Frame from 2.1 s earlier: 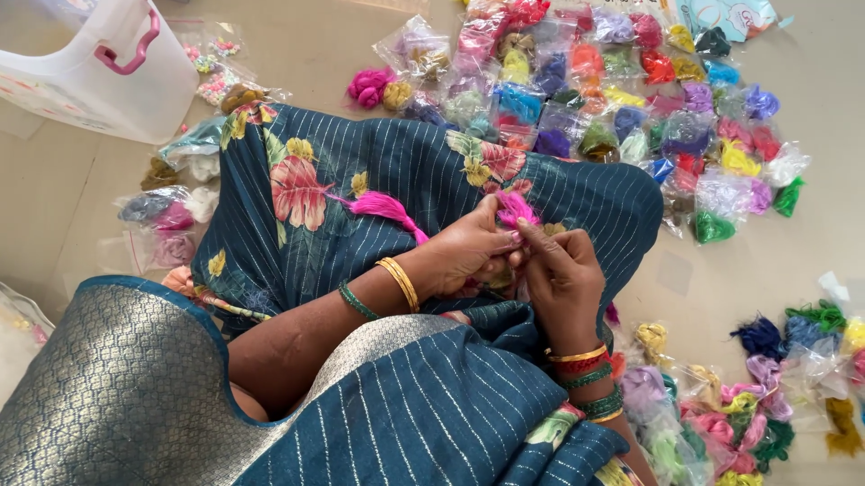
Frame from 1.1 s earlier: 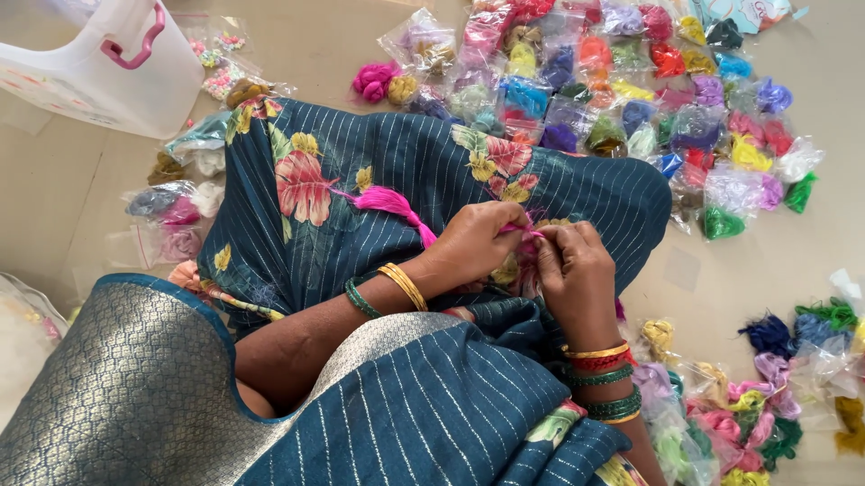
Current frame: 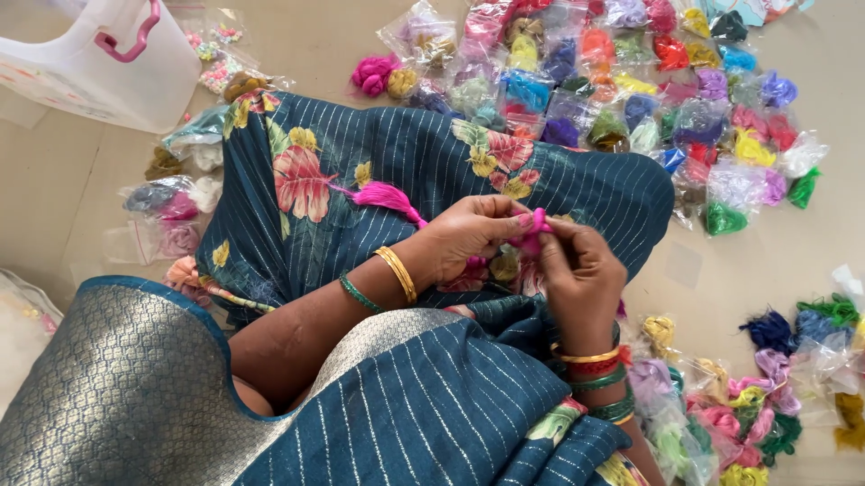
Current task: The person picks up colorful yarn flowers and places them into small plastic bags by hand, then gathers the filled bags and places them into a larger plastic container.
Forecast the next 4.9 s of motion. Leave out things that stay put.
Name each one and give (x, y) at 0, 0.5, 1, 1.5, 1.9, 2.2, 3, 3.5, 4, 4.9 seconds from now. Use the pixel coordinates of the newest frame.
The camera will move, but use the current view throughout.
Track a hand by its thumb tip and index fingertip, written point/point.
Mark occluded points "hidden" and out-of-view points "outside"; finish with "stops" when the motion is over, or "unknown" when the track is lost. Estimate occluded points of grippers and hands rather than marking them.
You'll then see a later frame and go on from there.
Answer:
magenta yarn skein: (531, 229) (565, 229) (651, 242) (544, 273) (557, 254) (553, 275) (516, 232) (552, 226) (519, 225) (533, 223)
left hand: (530, 217)/(536, 219) (519, 232)/(511, 216) (505, 227)/(499, 214) (537, 288)/(537, 267) (452, 223)/(453, 214) (542, 312)/(596, 205) (525, 214)/(537, 212) (537, 261)/(525, 270) (532, 270)/(515, 284) (528, 245)/(534, 232)
right hand: (546, 237)/(549, 222) (656, 242)/(652, 242) (861, 306)/(830, 301) (527, 284)/(545, 194) (636, 298)/(624, 300) (602, 302)/(590, 285) (541, 283)/(531, 261) (551, 239)/(542, 214) (540, 243)/(530, 232) (535, 260)/(551, 206)

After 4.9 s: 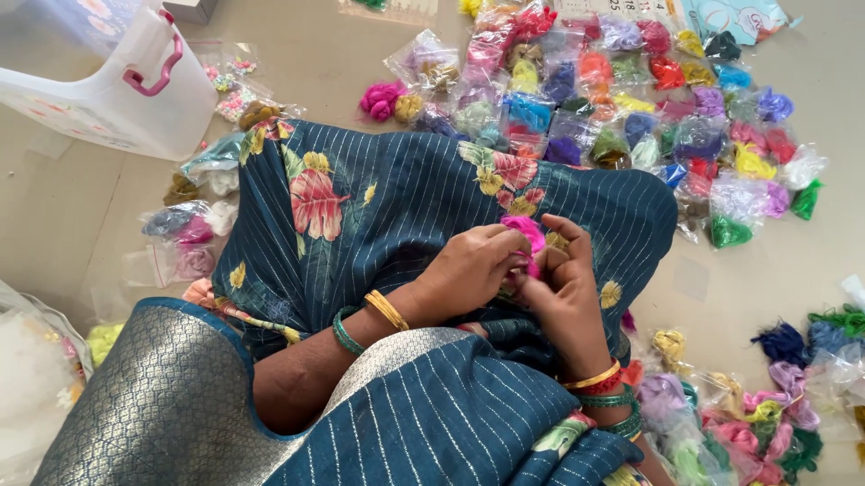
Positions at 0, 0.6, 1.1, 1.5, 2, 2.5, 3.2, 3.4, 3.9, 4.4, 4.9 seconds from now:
magenta yarn skein: (524, 239) (523, 263) (516, 256) (517, 268) (535, 252) (537, 246) (601, 277) (583, 281) (547, 276) (550, 247) (555, 265)
left hand: (520, 259)/(525, 247) (514, 244)/(522, 255) (507, 231)/(520, 240) (515, 242)/(523, 248) (516, 251)/(520, 234) (505, 232)/(499, 223) (531, 305)/(538, 296) (533, 315)/(530, 306) (530, 270)/(524, 257) (534, 280)/(528, 272) (404, 218)/(404, 209)
right hand: (528, 274)/(541, 222) (546, 278)/(553, 253) (543, 262)/(551, 247) (532, 269)/(538, 257) (566, 259)/(570, 254) (589, 281)/(576, 273) (709, 237)/(667, 252) (632, 224)/(618, 224) (560, 269)/(544, 258) (554, 246)/(552, 231) (562, 275)/(559, 259)

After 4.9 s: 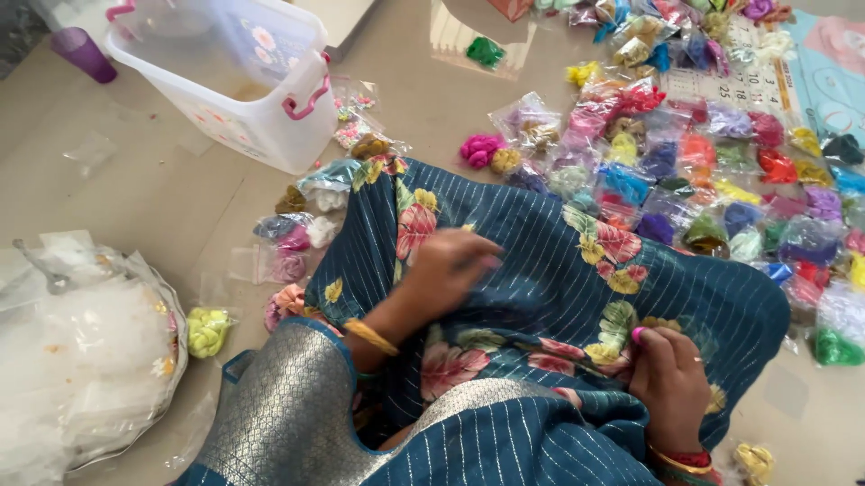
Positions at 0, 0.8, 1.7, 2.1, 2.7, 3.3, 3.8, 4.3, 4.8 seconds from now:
magenta yarn skein: (638, 335) (644, 340) (644, 339) (636, 341) (639, 338) (646, 334) (577, 312) (550, 298) (533, 301)
small clear plastic bag: (280, 225) (280, 225) (280, 225) (280, 225) (288, 186) (547, 261) (547, 297) (525, 297) (520, 296)
bag of dusty pink yarn: (285, 265) (285, 265) (282, 254) (262, 268) (235, 288) stops
left hand: (495, 263)/(495, 254) (230, 258)/(210, 251) (274, 236)/(268, 240) (245, 252)/(231, 230) (287, 193)/(284, 183) (510, 277)/(525, 279) (523, 308)/(528, 302) (524, 301)/(528, 286) (526, 305)/(525, 278)
right hand: (644, 347)/(644, 330) (636, 360)/(639, 337) (637, 358)/(641, 336) (627, 361)/(631, 338) (626, 355)/(635, 337) (648, 326)/(645, 317) (580, 321)/(572, 299) (553, 305)/(563, 287) (540, 312)/(522, 287)

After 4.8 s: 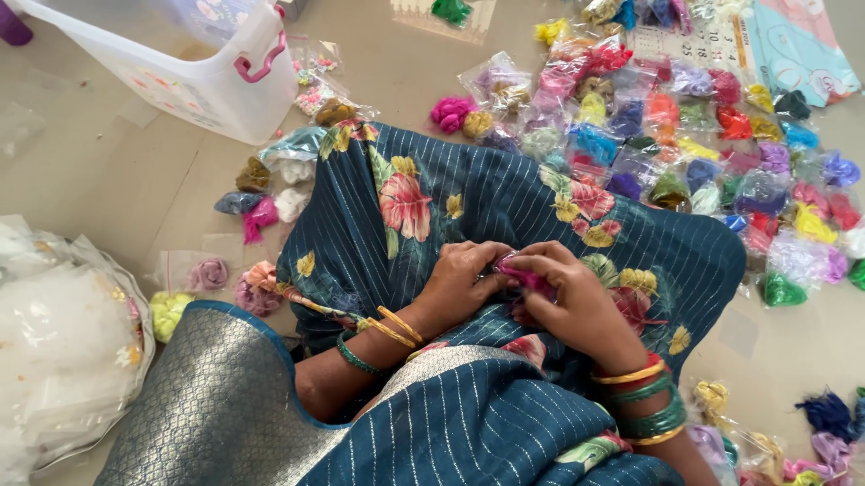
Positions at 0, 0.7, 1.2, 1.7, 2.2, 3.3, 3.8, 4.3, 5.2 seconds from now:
magenta yarn skein: (520, 275) (502, 267) (502, 259) (502, 251) (539, 168) (555, 51) (554, 37) (553, 21) (553, 21)
small clear plastic bag: (511, 270) (502, 267) (506, 256) (509, 245) (549, 159) (557, 48) (555, 35) (552, 19) (552, 19)
bag of lavender yarn: (492, 78) (492, 78) (492, 78) (492, 78) (492, 78) (492, 78) (492, 78) (487, 54) (556, 50)
left hand: (513, 279)/(511, 253) (508, 270)/(510, 254) (507, 272)/(506, 270) (522, 246)/(522, 243) (556, 151)/(546, 145) (438, 76)/(433, 79) (441, 75)/(434, 78) (454, 76)/(442, 82) (463, 76)/(449, 80)
right hand: (528, 286)/(510, 261) (525, 280)/(513, 262) (502, 307)/(505, 296) (529, 275)/(521, 264) (554, 167)/(562, 158) (580, 40)/(559, 41) (540, 55)/(534, 40) (498, 47)/(497, 46) (562, 62)/(569, 66)

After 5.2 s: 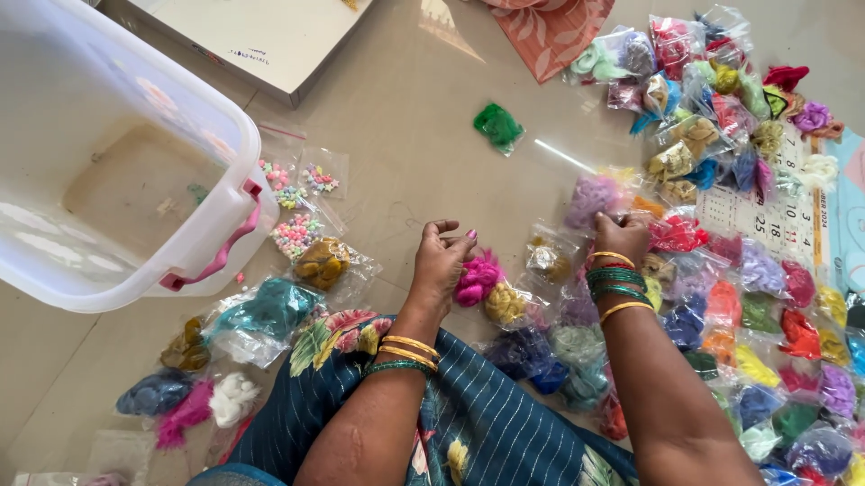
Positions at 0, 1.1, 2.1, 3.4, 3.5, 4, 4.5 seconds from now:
bag of golden-brown yarn: (547, 259) (534, 243) (545, 253) stops
magenta yarn bundle: (477, 277) (477, 277) (477, 277) (530, 295) (538, 318) (524, 330) (520, 336)
left hand: (475, 234)/(456, 224) (475, 235)/(463, 228) (475, 235)/(469, 232) (476, 222)/(476, 230) (494, 235)/(500, 249) (531, 324)/(533, 312) (531, 337)/(529, 321)
right hand: (598, 213)/(605, 218) (527, 260)/(533, 246) (589, 201)/(608, 192) (531, 298)/(528, 266) (542, 324)/(542, 291) (529, 362)/(539, 320) (514, 361)/(527, 320)

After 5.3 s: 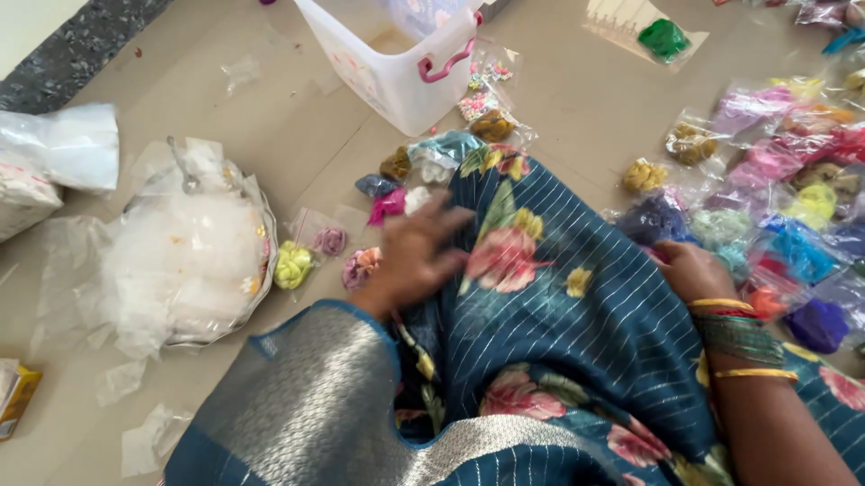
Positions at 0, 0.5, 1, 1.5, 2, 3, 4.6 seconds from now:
left hand: (465, 261)/(466, 212) (302, 231)/(289, 221) (306, 304)/(293, 266) (248, 274)/(209, 248) (242, 261)/(216, 269) (242, 232)/(238, 226) (190, 285)/(166, 294)
right hand: (644, 254)/(652, 248) (667, 289)/(668, 285) (670, 287)/(669, 278) (674, 288)/(675, 278) (671, 287)/(673, 278) (675, 288)/(679, 277) (667, 282)/(672, 269)

